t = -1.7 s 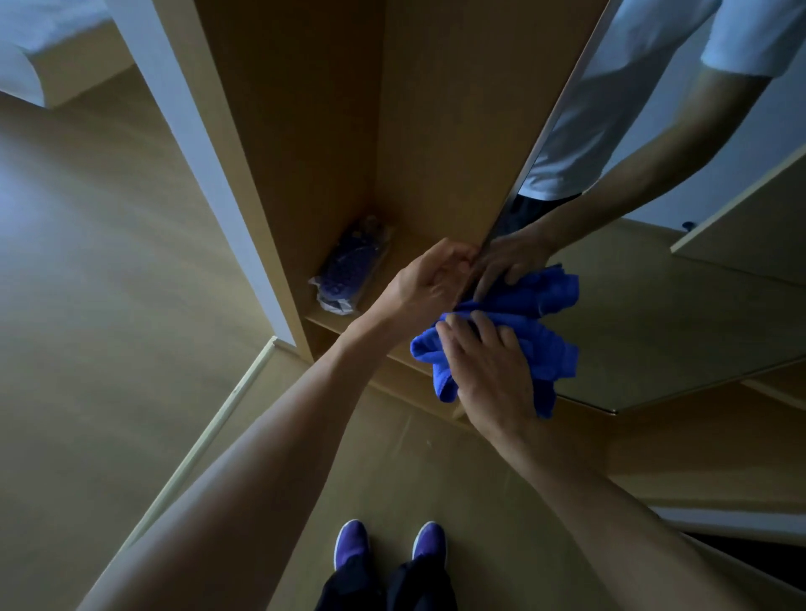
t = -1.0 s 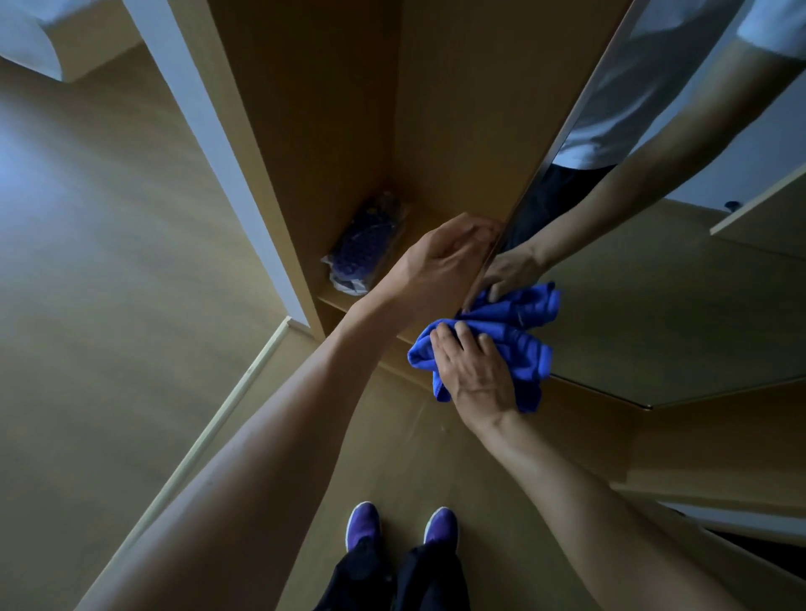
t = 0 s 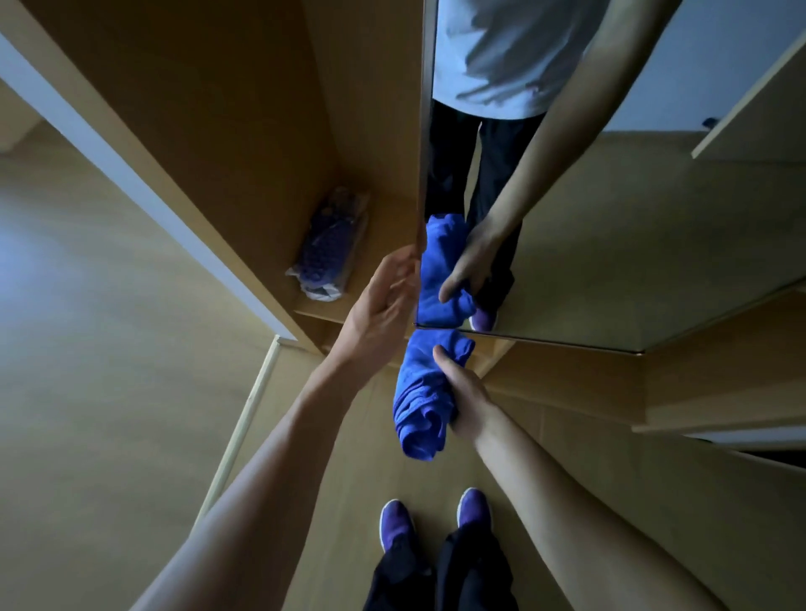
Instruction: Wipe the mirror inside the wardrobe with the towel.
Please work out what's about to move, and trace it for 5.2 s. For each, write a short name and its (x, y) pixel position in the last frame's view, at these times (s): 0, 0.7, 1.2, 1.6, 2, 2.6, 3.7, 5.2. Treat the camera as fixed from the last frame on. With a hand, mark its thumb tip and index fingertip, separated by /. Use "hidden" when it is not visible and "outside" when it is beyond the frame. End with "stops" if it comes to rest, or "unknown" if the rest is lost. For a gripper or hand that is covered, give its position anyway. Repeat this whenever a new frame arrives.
blue towel: (423, 391) (434, 380) (445, 380) (457, 378) (515, 376) (553, 382) (598, 398) (665, 378)
tall framed mirror: (598, 170) (591, 171) (595, 167) (594, 161) (598, 154) (588, 142) (589, 126) (573, 69)
left hand: (410, 282)/(417, 259) (419, 285)/(422, 258) (422, 293)/(423, 266) (422, 299)/(417, 274) (428, 307)/(428, 275) (439, 324)/(423, 286) (471, 332)/(427, 268) (473, 355)/(419, 314)
right hand: (426, 345)/(420, 364) (451, 346)/(437, 356) (465, 351)/(456, 355) (472, 351)/(474, 358) (533, 361)/(545, 356) (573, 366)/(576, 361) (622, 379)/(629, 371) (683, 362)/(716, 349)

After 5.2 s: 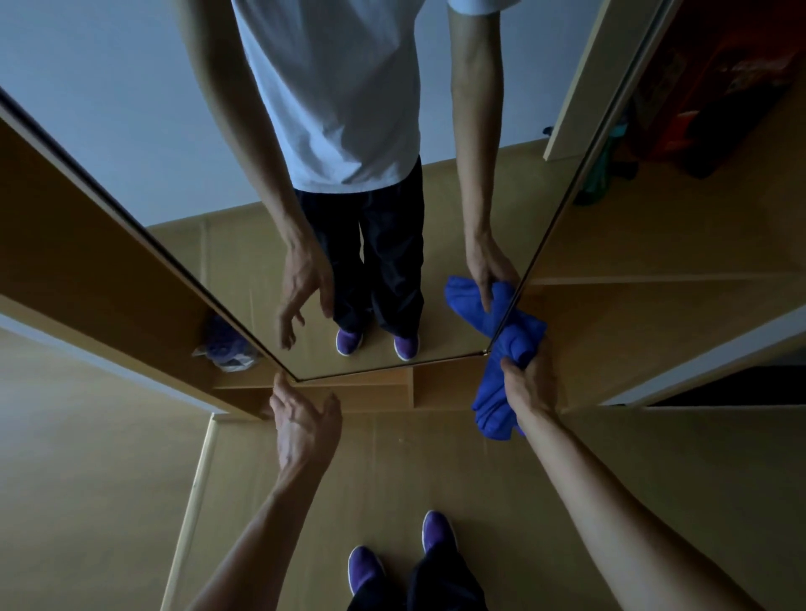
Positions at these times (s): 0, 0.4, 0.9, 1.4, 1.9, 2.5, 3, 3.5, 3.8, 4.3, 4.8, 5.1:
blue towel: (501, 373) (508, 374) (504, 386) (519, 351) (505, 380) (524, 348) (572, 297) (568, 333) (636, 213) (607, 272) outside (694, 133)
tall framed mirror: (346, 157) (350, 144) (370, 117) (362, 106) (357, 80) (372, 24) outside outside outside outside outside outside
left hand: (331, 397)/(281, 373) (488, 373)/(505, 344) (524, 308)/(523, 295) (501, 315)/(510, 290) (496, 282)/(513, 255) (564, 218)/(551, 222) (632, 126)/(595, 152) (618, 118)/(611, 133) outside outside outside outside
right hand: (507, 357)/(534, 339) (504, 360)/(533, 339) (505, 367)/(530, 349) (529, 351)/(535, 333) (510, 370)/(522, 344) (530, 337)/(533, 334) (594, 267)/(614, 234) (664, 280)/(640, 317) (663, 160)/(689, 138) (636, 191)/(635, 207) outside (749, 31)/(774, 3)

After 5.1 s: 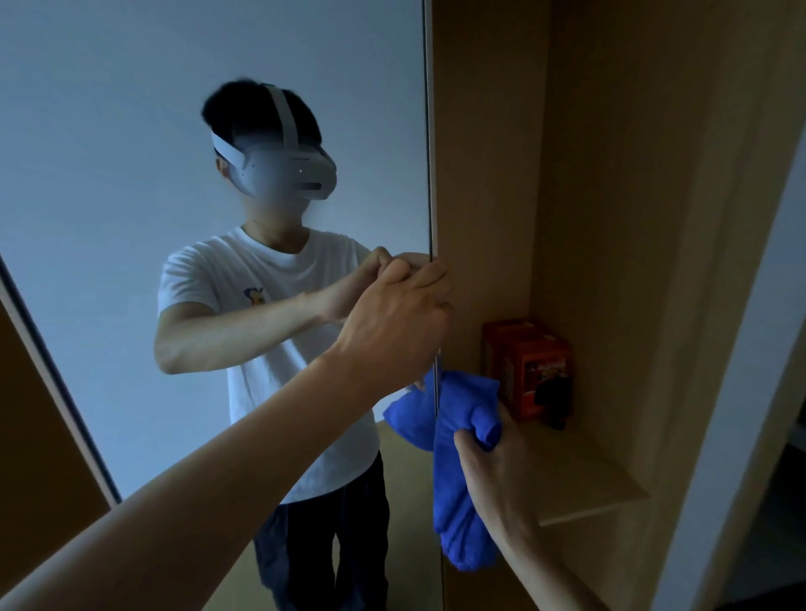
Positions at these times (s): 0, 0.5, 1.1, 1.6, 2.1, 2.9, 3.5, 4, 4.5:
blue towel: (456, 464) (458, 379) (460, 393) (454, 249) (460, 295) (466, 244) (459, 15) (466, 105) outside
tall framed mirror: (264, 353) (254, 350) (251, 345) (244, 335) (247, 317) (236, 271) (223, 235) (227, 219) (223, 213)
left hand: (438, 329)/(433, 331) (427, 304)/(425, 306) (420, 220)/(424, 226) (424, 150)/(431, 142) (421, 88)/(426, 96) outside outside outside outside
right hand: (459, 423)/(462, 415) (463, 343)/(473, 355) (466, 362)/(466, 359) (459, 200)/(472, 205) (466, 255)/(476, 257) (471, 195)/(479, 207) outside (471, 40)/(487, 43) outside

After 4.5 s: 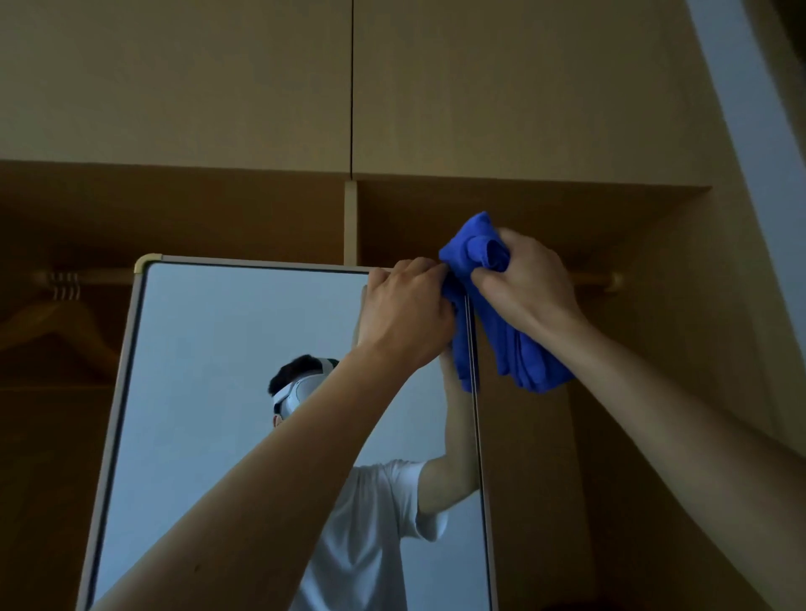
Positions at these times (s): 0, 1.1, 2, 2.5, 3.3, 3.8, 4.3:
blue towel: (494, 309) (329, 304) (325, 305) (281, 301) (177, 313) (227, 303) (437, 302)
tall framed mirror: (296, 504) (304, 509) (300, 505) (301, 506) (289, 518) (295, 532) (289, 527)
left hand: (447, 293)/(448, 282) (223, 254)/(232, 252) (192, 257)/(214, 231) (131, 259)/(149, 222) (123, 305)/(144, 265) (165, 274)/(176, 262) (172, 283)/(159, 250)
right hand: (478, 269)/(482, 269) (296, 262)/(304, 258) (297, 258)/(303, 255) (253, 255)/(255, 251) (148, 269)/(153, 257) (185, 251)/(183, 234) (419, 258)/(421, 263)

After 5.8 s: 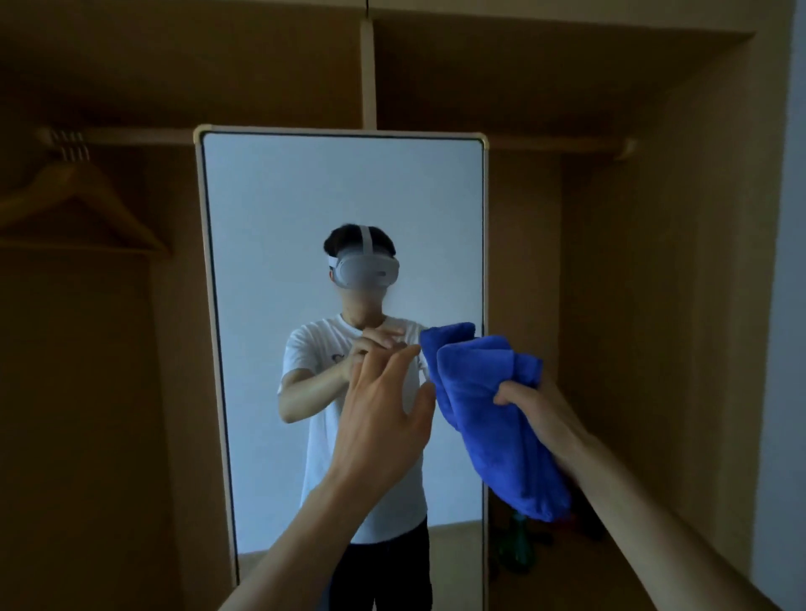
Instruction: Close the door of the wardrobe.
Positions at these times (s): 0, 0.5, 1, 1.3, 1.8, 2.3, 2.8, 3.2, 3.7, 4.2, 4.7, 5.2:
blue towel: (497, 422) (510, 477) (528, 554) (508, 570) (457, 591) outside outside outside (356, 539) (358, 505) (361, 491) (361, 489)
tall framed mirror: (355, 454) (405, 461) (441, 471) (421, 471) (376, 461) (326, 464) (308, 470) (308, 460) (318, 428) (328, 410) (337, 404) (345, 403)
left hand: (428, 384)/(421, 345) (461, 457)/(448, 414) (439, 519)/(456, 467) (426, 521)/(427, 471) (375, 533)/(385, 486) (301, 573)/(325, 529) (326, 595)/(333, 533) (322, 589)/(338, 540) (320, 536)/(339, 502) (326, 503)/(338, 480) (326, 491)/(337, 481) (324, 490)/(332, 481)

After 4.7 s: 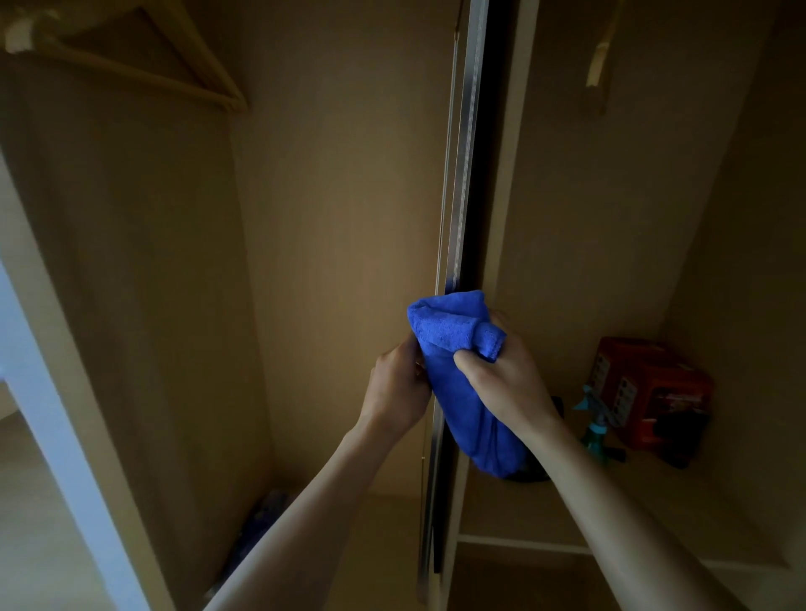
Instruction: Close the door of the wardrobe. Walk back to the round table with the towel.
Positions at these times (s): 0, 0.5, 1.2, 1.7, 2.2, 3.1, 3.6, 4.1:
blue towel: (462, 378) (464, 376) (533, 465) (534, 538) outside hidden hidden hidden
tall framed mirror: (448, 280) (459, 279) (458, 319) (458, 319) (458, 319) hidden hidden hidden
left hand: (417, 371)/(429, 363) (414, 370)/(423, 362) (486, 428)/(505, 428) (530, 512)/(516, 501) outside unknown
right hand: (462, 348)/(457, 339) (463, 346)/(467, 342) (521, 417)/(513, 406) (540, 486)/(534, 483) outside unknown

